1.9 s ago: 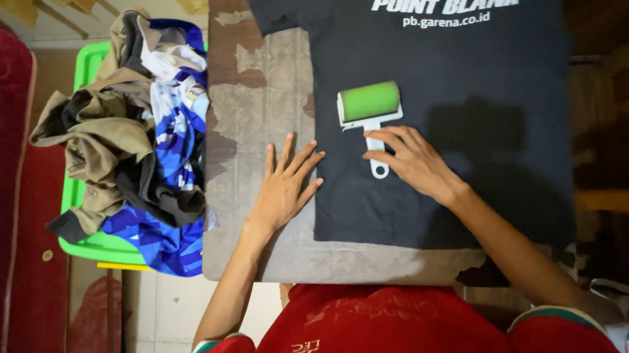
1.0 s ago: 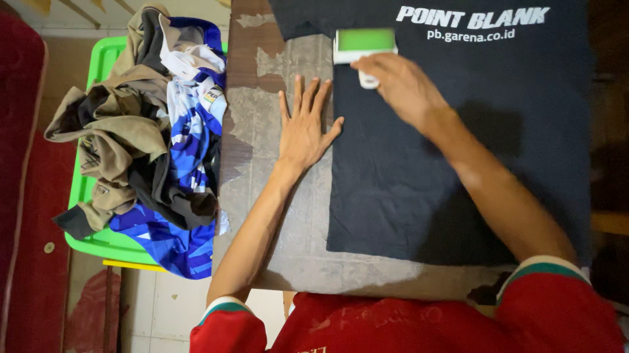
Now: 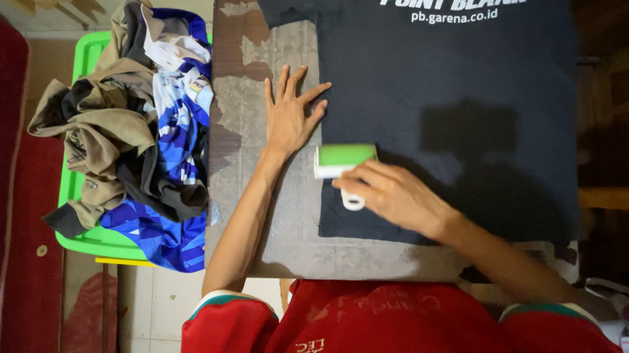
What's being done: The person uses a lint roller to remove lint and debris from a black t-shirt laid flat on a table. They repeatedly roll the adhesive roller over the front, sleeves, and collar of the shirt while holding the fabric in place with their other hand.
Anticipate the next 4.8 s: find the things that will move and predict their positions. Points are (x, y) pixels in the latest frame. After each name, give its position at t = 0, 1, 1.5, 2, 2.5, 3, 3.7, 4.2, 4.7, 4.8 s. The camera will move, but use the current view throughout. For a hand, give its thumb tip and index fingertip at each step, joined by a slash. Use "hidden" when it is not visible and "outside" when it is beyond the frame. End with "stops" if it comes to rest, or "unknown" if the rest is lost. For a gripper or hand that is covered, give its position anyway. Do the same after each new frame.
green and white lint roller: (346, 166) (343, 228) (343, 211) (348, 91) (347, 23) (347, 117) (348, 167) (413, 115) stops
left hand: (326, 104)/(328, 85) (321, 100)/(323, 81) (319, 99)/(321, 77) (297, 88)/(296, 58) (305, 99)/(301, 65) (296, 104)/(313, 77) (309, 106)/(327, 89) (315, 103)/(322, 88) (362, 126)/(360, 93) (359, 130)/(359, 98)
right hand: (363, 197)/(340, 185) (365, 245)/(346, 235) (365, 227)/(342, 217) (358, 117)/(345, 104) (354, 45)/(346, 32) (359, 140)/(348, 129) (364, 190)/(349, 182) (421, 144)/(403, 135) (408, 153)/(401, 137) (408, 159)/(403, 141)

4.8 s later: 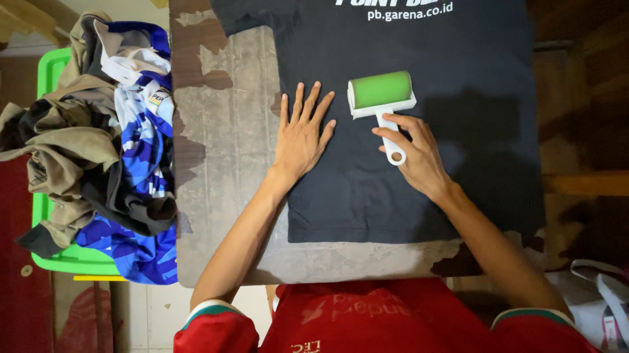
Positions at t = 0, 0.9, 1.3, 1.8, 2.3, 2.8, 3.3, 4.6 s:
green and white lint roller: (383, 104) (393, 144) (455, 43) (484, 80) (365, 63) (312, 30) (313, 37) (305, 48)
black Point Blank t-shirt: (419, 100) (429, 131) (422, 134) (427, 144) (429, 143) (435, 135) stops
left hand: (333, 124)/(330, 92) (319, 135)/(315, 105) (339, 92)/(344, 61) (344, 97)/(351, 72) (298, 98)/(295, 75) (278, 75)/(262, 36) (256, 58)/(253, 37) (276, 111)/(230, 41)
right hand: (381, 149)/(375, 132) (405, 182)/(405, 170) (451, 72)/(457, 67) (489, 110)/(494, 107) (380, 82)/(384, 74) (314, 50)/(322, 43) (319, 48)/(330, 43) (325, 22)/(320, 23)

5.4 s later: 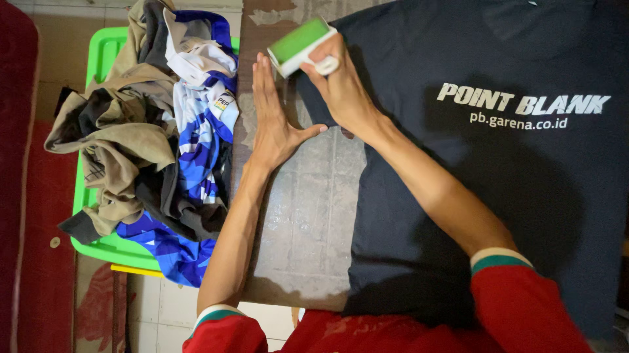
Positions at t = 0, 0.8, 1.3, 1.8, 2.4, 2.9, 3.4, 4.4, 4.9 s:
green and white lint roller: (306, 50) (312, 85) (293, 52) (347, 67) (317, 21) (340, 92) (301, 28) (348, 19) (405, 40)
left hand: (328, 132)/(263, 61) (268, 106)/(253, 59) (259, 109)/(251, 81) (306, 111)/(311, 94) (311, 111)/(298, 81) (286, 101)/(283, 78) (296, 110)/(294, 81) (311, 113)/(305, 90) (311, 119)/(307, 93)
right hand: (305, 66)/(318, 57) (308, 93)/(325, 81) (290, 52)/(309, 43) (355, 64)/(370, 62) (320, 19)/(337, 12) (344, 73)/(360, 74) (301, 23)/(318, 17) (353, 6)/outside (427, 19)/(435, 25)

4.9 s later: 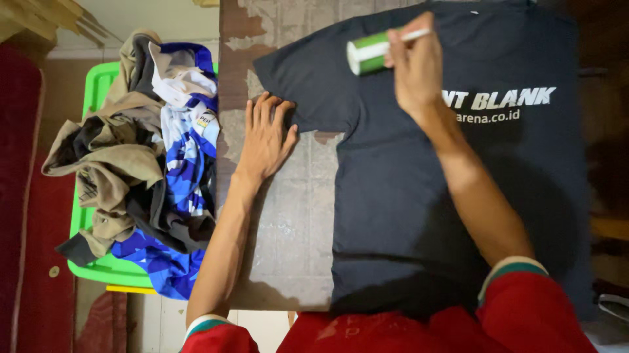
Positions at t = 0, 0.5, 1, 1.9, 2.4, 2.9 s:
green and white lint roller: (376, 50) (382, 14) (513, 76) (489, 65) (486, 25) (493, 19)
black Point Blank t-shirt: (462, 175) (462, 175) (466, 172) (423, 199) (403, 205) (403, 205)
left hand: (295, 127)/(290, 104) (375, 129)/(377, 99) (381, 145)/(387, 115) (384, 149)/(396, 130) (460, 90)/(481, 38) (458, 91)/(482, 35)
right hand: (395, 31)/(402, 36) (402, 18)/(408, 12) (568, 100)/(562, 91) (545, 71)/(556, 53) (534, 27)/(540, 16) (535, 24)/(542, 13)

